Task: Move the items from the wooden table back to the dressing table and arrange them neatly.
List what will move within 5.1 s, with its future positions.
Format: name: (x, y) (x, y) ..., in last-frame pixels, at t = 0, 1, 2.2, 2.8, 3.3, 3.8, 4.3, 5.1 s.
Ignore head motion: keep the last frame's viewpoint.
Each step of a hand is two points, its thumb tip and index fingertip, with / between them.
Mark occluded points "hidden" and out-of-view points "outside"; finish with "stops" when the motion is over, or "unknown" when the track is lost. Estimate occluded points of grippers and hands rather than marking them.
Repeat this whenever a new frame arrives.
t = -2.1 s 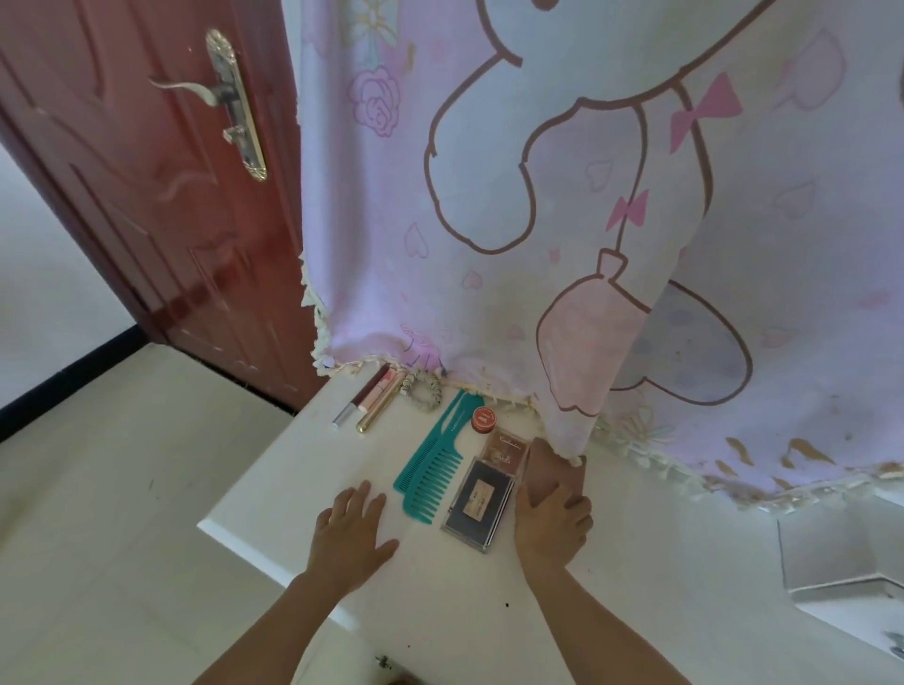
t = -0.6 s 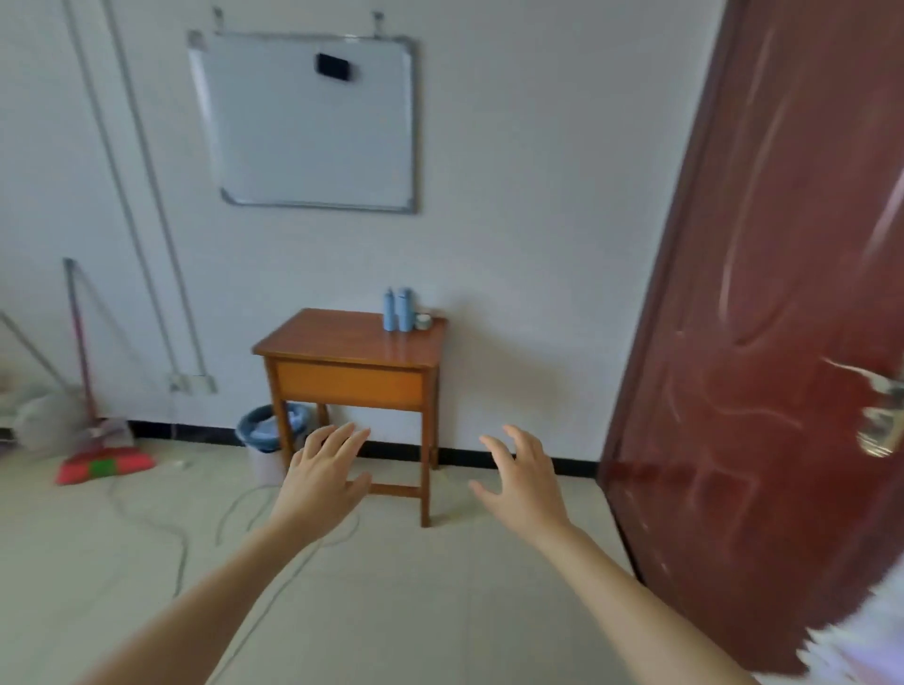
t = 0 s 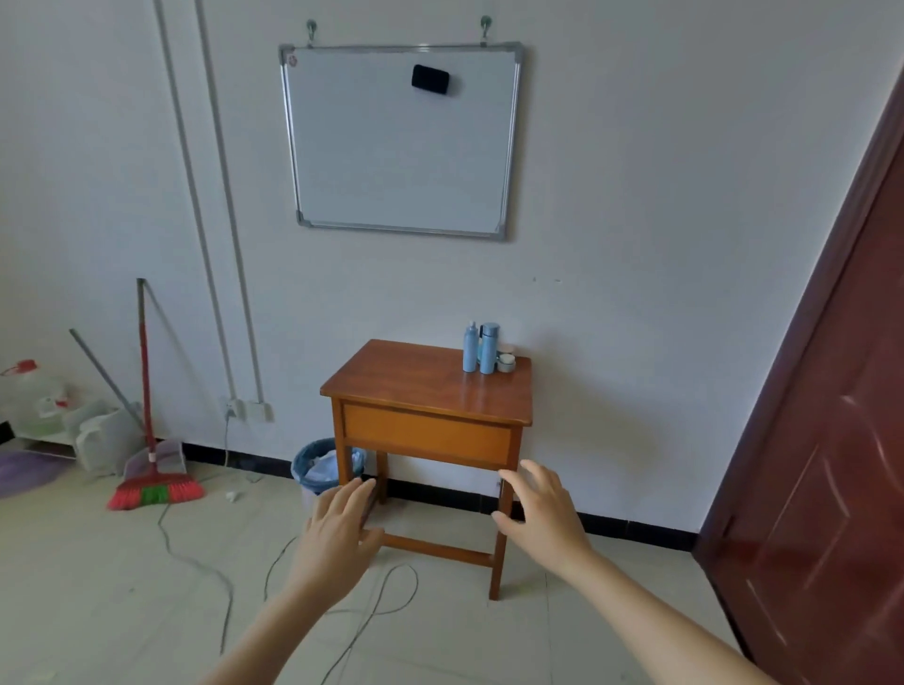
blue pump bottle: (470, 349) (470, 349) (469, 346) (465, 343) (527, 345) (555, 455) outside hidden
blue bottle with round cap: (489, 349) (489, 349) (489, 342) (492, 342) (540, 372) (532, 517) outside hidden
left hand: (384, 513)/(370, 467) (431, 358)/(423, 344) (473, 350)/(471, 337) (469, 347)/(468, 336) (529, 349)/(533, 335) (536, 443)/(577, 457) outside unknown
right hand: (491, 504)/(497, 461) (484, 359)/(492, 342) (480, 344)/(489, 323) (485, 342)/(496, 324) (531, 372)/(551, 349) (526, 510)/(558, 489) outside unknown

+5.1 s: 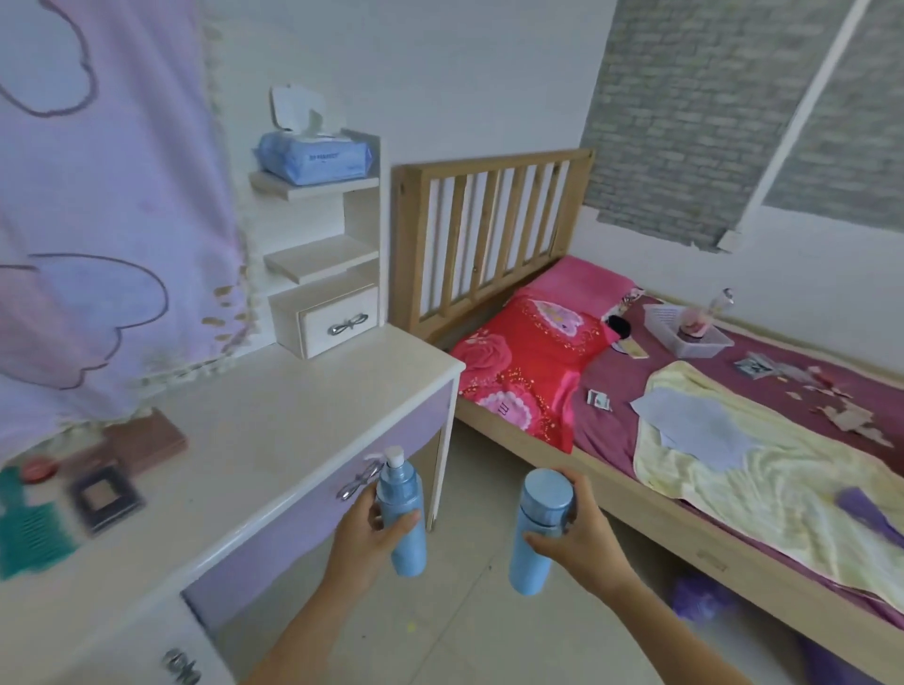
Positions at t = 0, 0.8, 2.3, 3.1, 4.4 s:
blue pump bottle: (401, 514) (258, 356) (220, 335) (228, 340) (228, 340)
blue bottle with round cap: (540, 530) (337, 352) (264, 323) stops
left hand: (428, 512)/(408, 490) (269, 355)/(251, 345) (236, 340)/(214, 331) (234, 350)/(200, 354) unknown
right hand: (523, 539)/(541, 476) (322, 356)/(329, 319) (253, 321)/(262, 297) (288, 335)/(286, 292) unknown

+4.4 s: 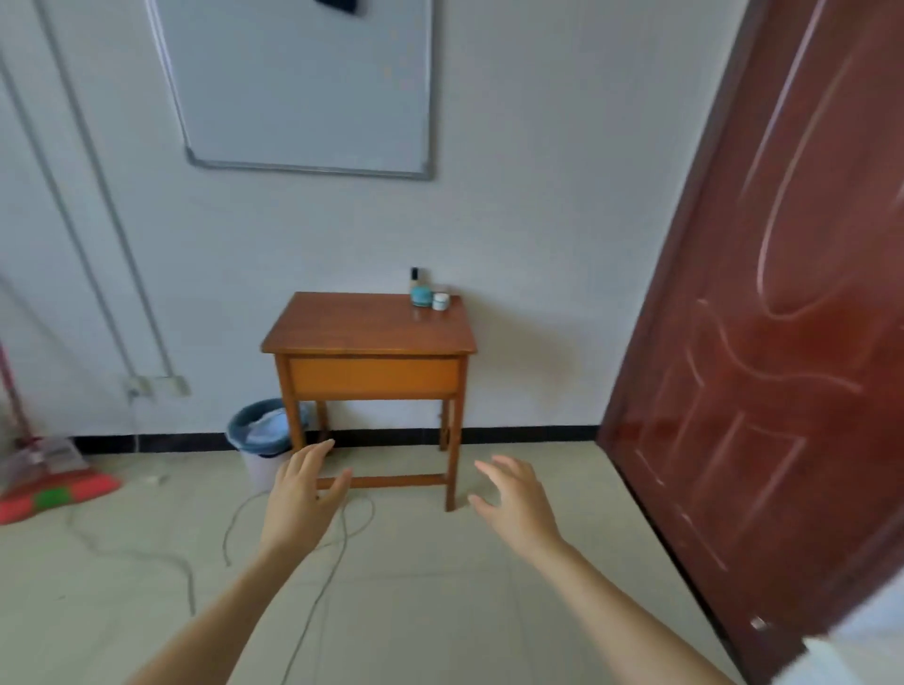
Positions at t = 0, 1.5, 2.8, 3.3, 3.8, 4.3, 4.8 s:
teal cream jar: (421, 297) (421, 297) (419, 293) (471, 290) (544, 406) (627, 542) outside
small white cream jar: (441, 301) (441, 301) (450, 293) (486, 293) (538, 445) outside outside
left hand: (346, 468)/(330, 441) (396, 300)/(385, 293) (426, 301)/(421, 287) (469, 303)/(480, 285) (529, 425)/(566, 404) (601, 582)/(656, 547) outside
right hand: (470, 488)/(474, 451) (447, 305)/(452, 299) (441, 300)/(450, 287) (475, 302)/(488, 285) (525, 442)/(551, 430) (560, 661)/(601, 681) outside

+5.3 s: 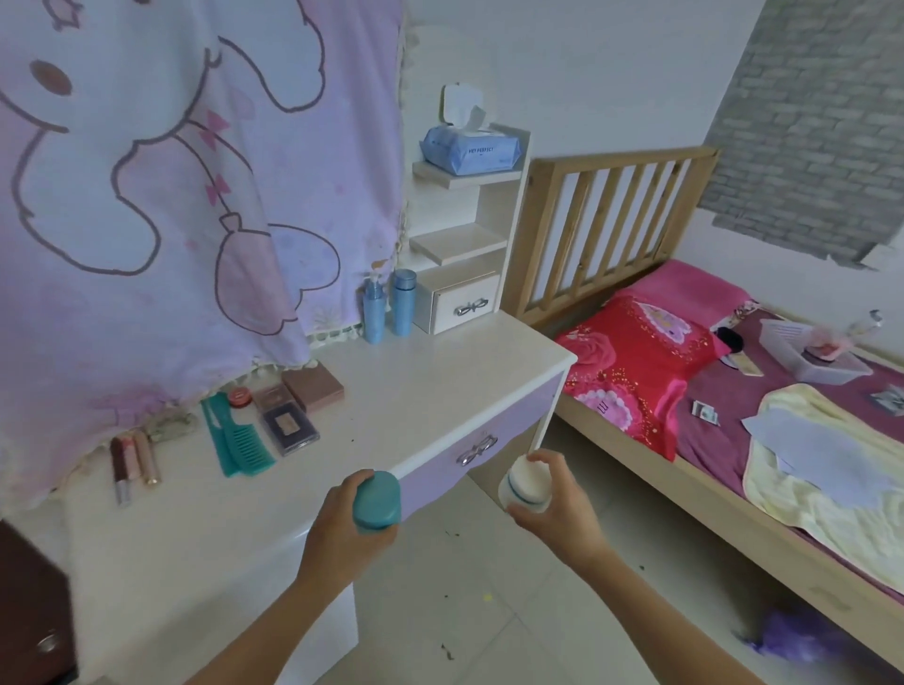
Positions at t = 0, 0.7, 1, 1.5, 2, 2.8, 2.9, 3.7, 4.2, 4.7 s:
teal cream jar: (376, 503) (393, 388) (360, 336) (346, 331) (335, 329) (342, 318) (342, 318) hidden hidden hidden
small white cream jar: (525, 484) (471, 379) (426, 340) (388, 336) (364, 342) (374, 324) (375, 322) hidden hidden hidden
left hand: (401, 528)/(377, 474) (410, 413)/(385, 381) (377, 353)/(355, 334) (358, 349)/(334, 336) (347, 345)/(322, 326) (325, 351)/(302, 355) (324, 380)/(299, 379) unknown
right hand: (507, 504)/(525, 461) (463, 402)/(466, 370) (420, 365)/(422, 337) (385, 352)/(382, 330) (364, 355)/(357, 335) (371, 356)/(360, 332) (370, 374)/(358, 351) outside unknown

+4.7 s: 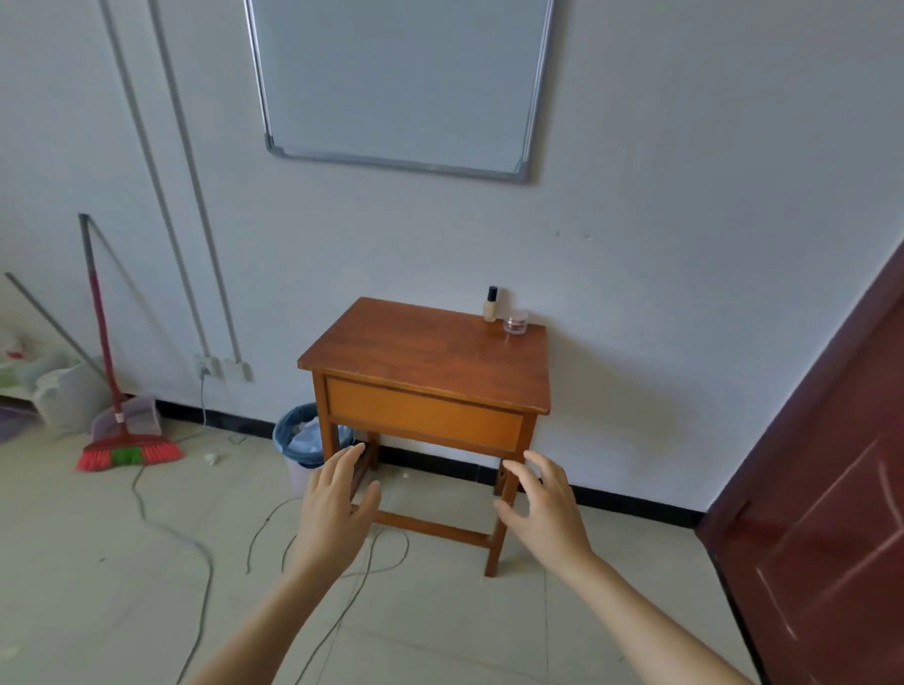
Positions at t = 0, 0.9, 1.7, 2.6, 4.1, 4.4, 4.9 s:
foundation bottle with black cap: (490, 304) (490, 304) (490, 304) (482, 294) outside hidden hidden
round pink powder jar: (516, 322) (516, 322) (513, 324) (522, 319) outside hidden hidden
left hand: (372, 481)/(361, 443) (416, 342)/(412, 327) (485, 315)/(474, 304) (490, 307)/(487, 294) outside unknown
right hand: (493, 495)/(501, 454) (485, 359)/(495, 346) (503, 325)/(515, 311) (506, 321)/(519, 298) unknown

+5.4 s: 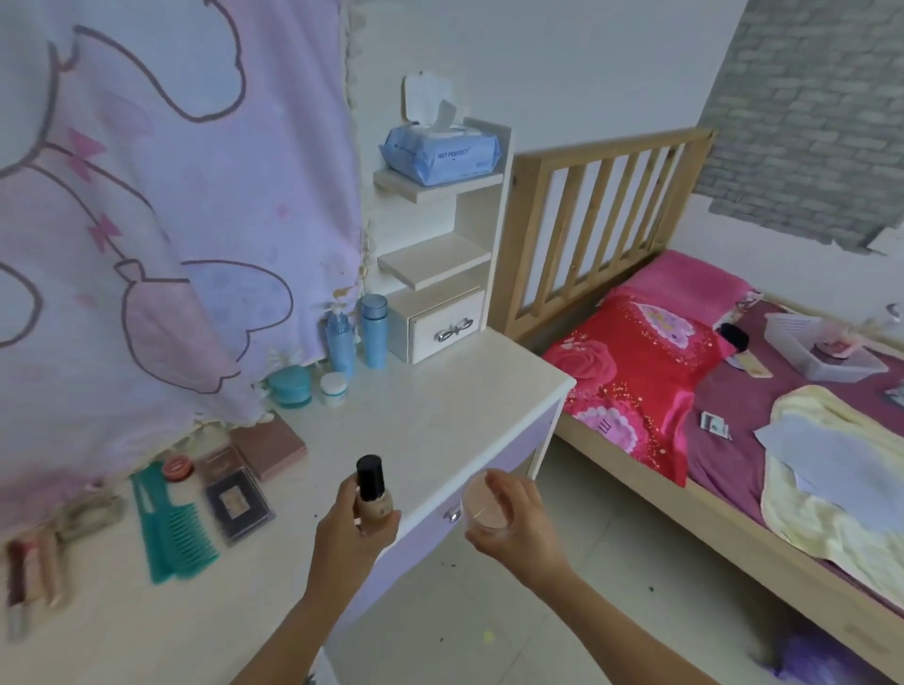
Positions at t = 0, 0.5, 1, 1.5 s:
foundation bottle with black cap: (371, 494) (353, 407) (369, 383) (365, 372)
round pink powder jar: (484, 503) (434, 416) (411, 379) (392, 374)
left hand: (397, 517)/(375, 482) (373, 418)/(351, 409) (384, 393)/(362, 388) (379, 379)/(357, 376)
right hand: (467, 532)/(481, 476) (419, 436)/(432, 391) (405, 397)/(405, 361) (391, 390)/(385, 363)

